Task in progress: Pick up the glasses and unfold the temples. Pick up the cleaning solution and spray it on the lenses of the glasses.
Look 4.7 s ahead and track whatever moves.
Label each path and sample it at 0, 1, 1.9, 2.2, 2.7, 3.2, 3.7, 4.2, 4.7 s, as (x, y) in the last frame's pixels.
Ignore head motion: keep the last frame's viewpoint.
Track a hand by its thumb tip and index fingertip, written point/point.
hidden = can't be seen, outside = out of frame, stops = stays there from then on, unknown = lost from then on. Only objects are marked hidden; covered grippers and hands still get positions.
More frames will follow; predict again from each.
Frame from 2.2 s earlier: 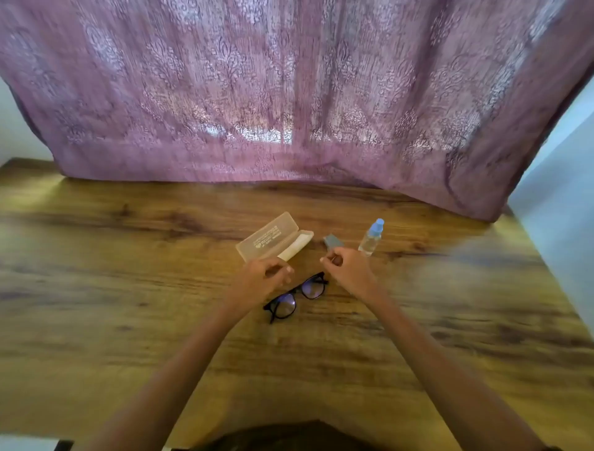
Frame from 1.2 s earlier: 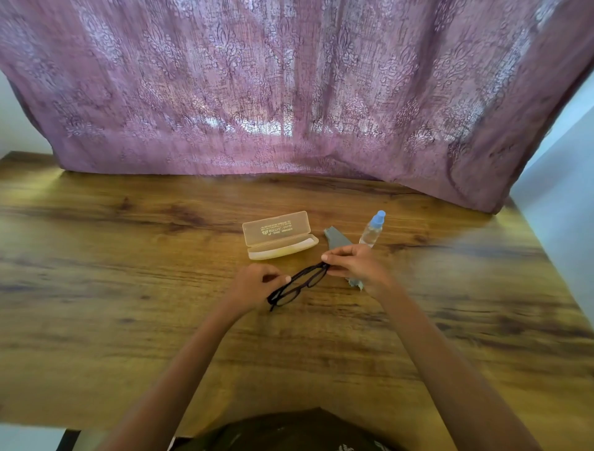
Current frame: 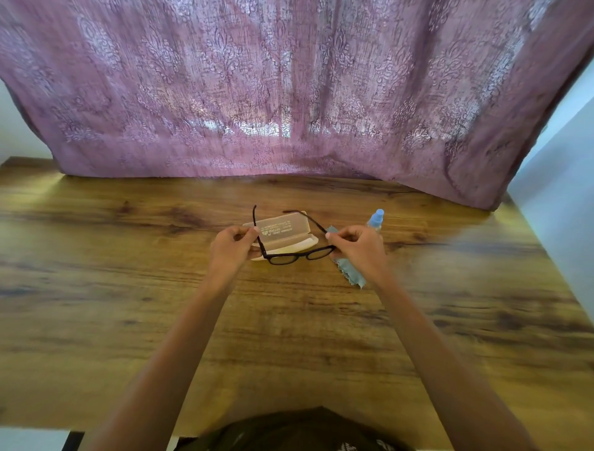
black-framed glasses: (302, 255) (326, 207) (330, 187) (335, 192) stops
small spray bottle with blue top: (374, 223) (374, 223) (383, 219) (343, 206) (327, 220) (331, 223) (372, 205) (367, 202) (407, 204)
left hand: (254, 228)/(257, 230) (276, 207)/(286, 195) (283, 204)/(285, 191) (291, 207)/(292, 195) (289, 207)/(289, 199) (290, 212)/(291, 201) stops
right hand: (328, 234)/(330, 241) (351, 194)/(352, 200) (376, 220)/(390, 201) (340, 219)/(340, 182) (311, 233)/(313, 198) (309, 234)/(317, 197) (345, 218)/(357, 187) (335, 217)/(352, 185) (392, 211)/(409, 182)

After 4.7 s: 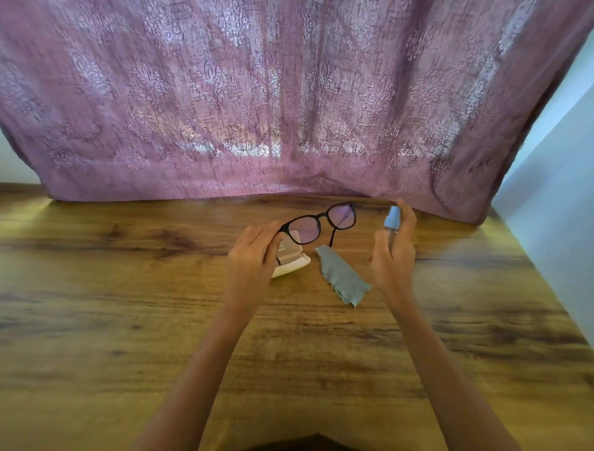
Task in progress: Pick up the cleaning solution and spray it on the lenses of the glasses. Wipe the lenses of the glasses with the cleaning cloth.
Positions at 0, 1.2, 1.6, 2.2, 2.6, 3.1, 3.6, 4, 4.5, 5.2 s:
small spray bottle with blue top: (392, 228) (384, 257) stops
grey cleaning cloth: (342, 276) (336, 272) (335, 262) (324, 250) (316, 245) (321, 235) (320, 256) (319, 272) (321, 262) (309, 265)
left hand: (278, 235)/(278, 224) (285, 238)/(285, 226) (287, 236)/(287, 226) (302, 236)/(305, 237) (300, 233)/(303, 238) (298, 232)/(303, 238) (299, 228)/(304, 235) (293, 225)/(300, 229) stops
right hand: (380, 229)/(395, 200) (347, 291)/(353, 288) (338, 241)/(342, 242) (330, 235)/(335, 227) (321, 243)/(322, 233) (324, 235)/(322, 224) (329, 228)/(329, 215) (326, 239)/(322, 228) (332, 234)/(330, 220) (317, 236)/(311, 222)

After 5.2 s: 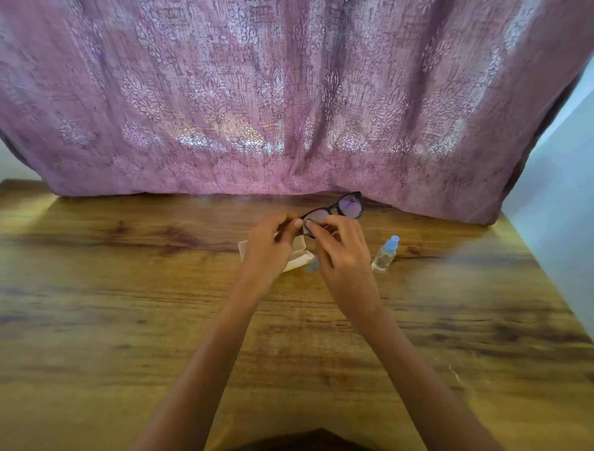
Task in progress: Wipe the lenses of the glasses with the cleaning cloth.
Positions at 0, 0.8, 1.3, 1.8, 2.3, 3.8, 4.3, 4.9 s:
black-framed glasses: (334, 210) (327, 205) (325, 205) (328, 208) (327, 209) (326, 210) (320, 209) (320, 212)
grey cleaning cloth: (314, 260) (325, 220) (322, 222) (314, 222) (304, 224) (322, 253) (305, 267) (309, 261)
left hand: (298, 221)/(302, 227) (292, 215)/(300, 217) (290, 215)/(296, 217) (294, 219)/(297, 225) (290, 219)/(297, 223) (289, 219)/(297, 223) (284, 219)/(289, 225) (285, 222)/(290, 227)
right hand: (321, 233)/(315, 219) (335, 229)/(332, 213) (331, 230)/(326, 216) (323, 230)/(319, 216) (315, 234)/(309, 217) (329, 227)/(324, 211) (308, 245)/(303, 228) (317, 238)/(311, 220)

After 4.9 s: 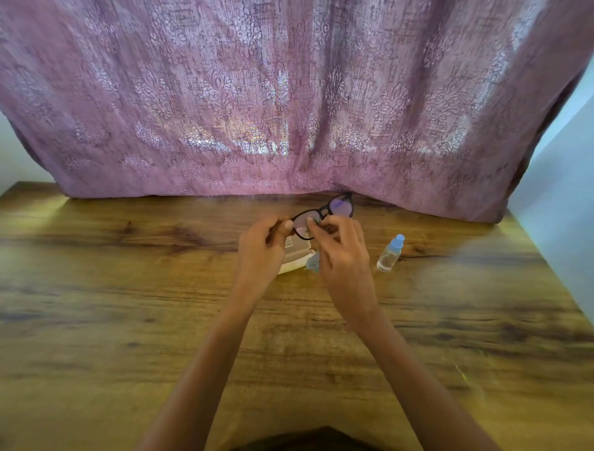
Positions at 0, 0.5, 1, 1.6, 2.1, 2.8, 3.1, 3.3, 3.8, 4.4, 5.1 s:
black-framed glasses: (325, 211) (313, 219) (318, 220) (310, 227) (309, 232) (304, 232) (303, 232) (301, 232) stops
grey cleaning cloth: (314, 259) (358, 239) (354, 243) (346, 227) (332, 255) (323, 219) (315, 259) (324, 220) (323, 217) (320, 234) (308, 265)
left hand: (290, 221)/(295, 226) (274, 229)/(285, 228) (279, 225)/(298, 237) (309, 219)/(313, 238) (306, 226)/(310, 243) (301, 226)/(304, 242) (301, 228)/(302, 245) (299, 228)/(304, 243) stops
right hand: (321, 237)/(316, 219) (359, 218)/(356, 210) (352, 217)/(351, 216) (351, 220)/(354, 201) (338, 230)/(336, 214) (332, 231)/(331, 213) (324, 238)/(320, 219) (333, 231)/(331, 215) (329, 232)/(326, 214) (324, 247)/(323, 229) (319, 242)/(310, 227)

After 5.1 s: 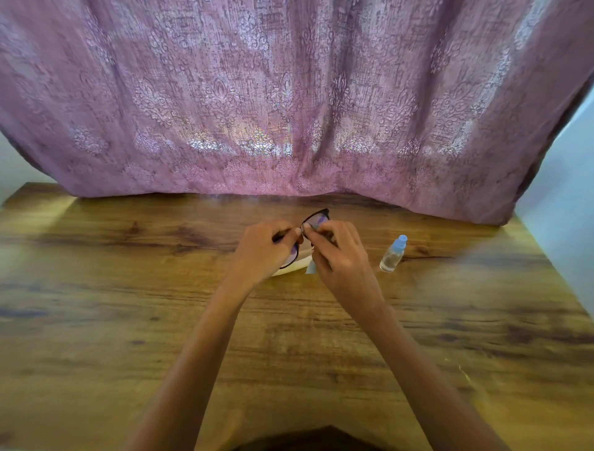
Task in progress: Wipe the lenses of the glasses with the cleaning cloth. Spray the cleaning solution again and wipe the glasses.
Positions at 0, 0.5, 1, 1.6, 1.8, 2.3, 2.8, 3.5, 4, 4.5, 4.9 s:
black-framed glasses: (302, 232) (305, 230) (304, 231) (304, 234) (301, 228) (303, 231) (307, 229) (316, 221) (316, 222) (318, 219) (324, 220)
small spray bottle with blue top: (394, 254) (394, 254) (394, 254) (394, 254) (394, 254) (394, 254) (394, 254) (394, 254) (394, 254) (344, 253) (312, 244)
grey cleaning cloth: (311, 264) (320, 233) (318, 265) (347, 251) (346, 272) (346, 283) stops
left hand: (299, 227)/(305, 242) (301, 221)/(307, 237) (301, 225)/(305, 239) (300, 229)/(307, 245) (297, 220)/(304, 237) (297, 226)/(309, 239) (298, 218)/(298, 211) (298, 224)/(292, 226) (283, 224)/(281, 227) (276, 228)/(281, 228) (277, 234)/(286, 228)
right hand: (322, 241)/(313, 226) (325, 246)/(323, 227) (323, 245)/(317, 226) (339, 231)/(335, 214) (355, 244)/(349, 233) (345, 248)/(340, 250) (328, 208)/(322, 212) (328, 222)/(324, 220) (383, 251)/(400, 235) (337, 257)/(344, 228) (300, 254)/(303, 219)

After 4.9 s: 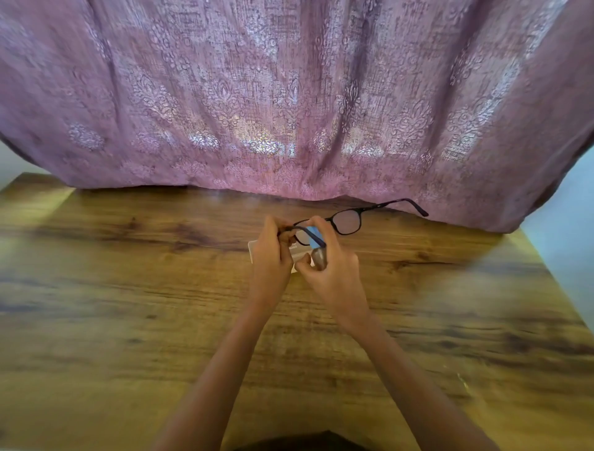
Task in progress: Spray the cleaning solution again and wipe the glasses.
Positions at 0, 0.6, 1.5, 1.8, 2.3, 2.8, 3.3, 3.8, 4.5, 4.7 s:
small spray bottle with blue top: (317, 247) (318, 251) (362, 235) (361, 240) (399, 262) (396, 266) stops
grey cleaning cloth: (348, 287) (348, 287) (348, 287) (348, 287) (348, 287) (348, 287) (344, 283) (337, 243) (324, 241) (316, 240)
left hand: (279, 236)/(289, 230) (282, 235)/(293, 229) (284, 235)/(291, 231) (285, 236)/(293, 232) (279, 234)/(289, 230) (280, 234)/(289, 232) (279, 234)/(286, 230) (291, 237)/(298, 227) stops
right hand: (302, 257)/(307, 221) (301, 260)/(302, 226) (335, 241)/(351, 213) (340, 247)/(348, 217) (386, 253)/(402, 250) (374, 271)/(397, 258) (348, 298)/(350, 292) (329, 225)/(332, 220) (322, 238)/(324, 221) (310, 242)/(308, 224)

